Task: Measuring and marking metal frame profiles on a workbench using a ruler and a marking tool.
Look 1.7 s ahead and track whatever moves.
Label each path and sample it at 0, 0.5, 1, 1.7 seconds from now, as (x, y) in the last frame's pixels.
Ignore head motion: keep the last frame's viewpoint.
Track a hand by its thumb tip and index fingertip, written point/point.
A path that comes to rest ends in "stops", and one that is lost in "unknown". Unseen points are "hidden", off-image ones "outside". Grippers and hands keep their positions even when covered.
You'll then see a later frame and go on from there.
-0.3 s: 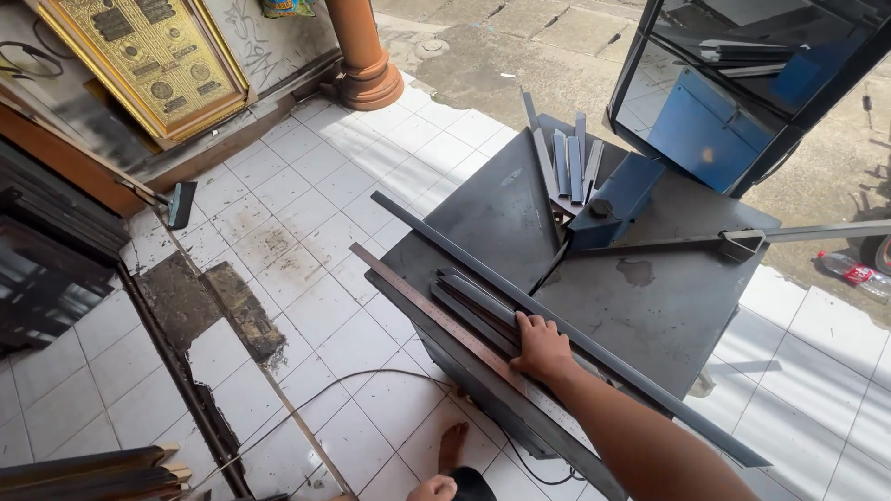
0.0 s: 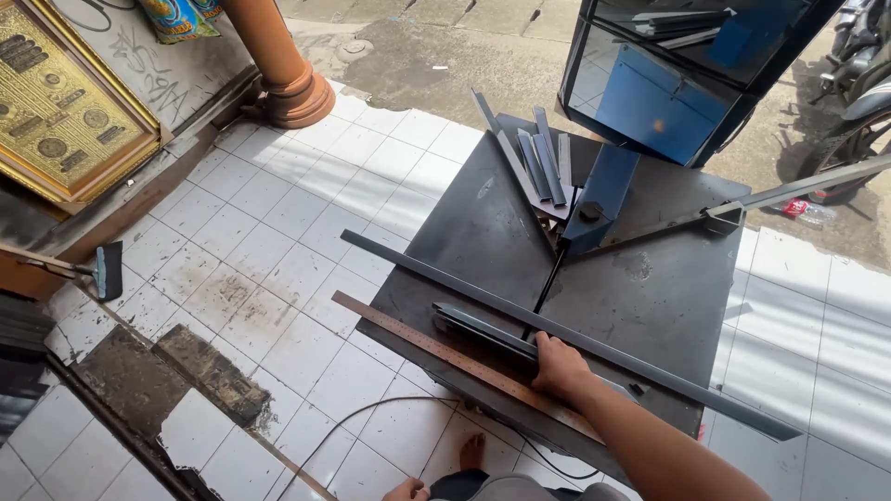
bundle of short dark mitred frame profiles: (522, 348) (566, 358) (740, 408) outside
left hand: (431, 487)/(422, 489) (482, 422)/(477, 435) (754, 401)/(754, 394) outside
right hand: (537, 384)/(541, 355) (570, 385)/(573, 368) (760, 497)/(776, 471) outside

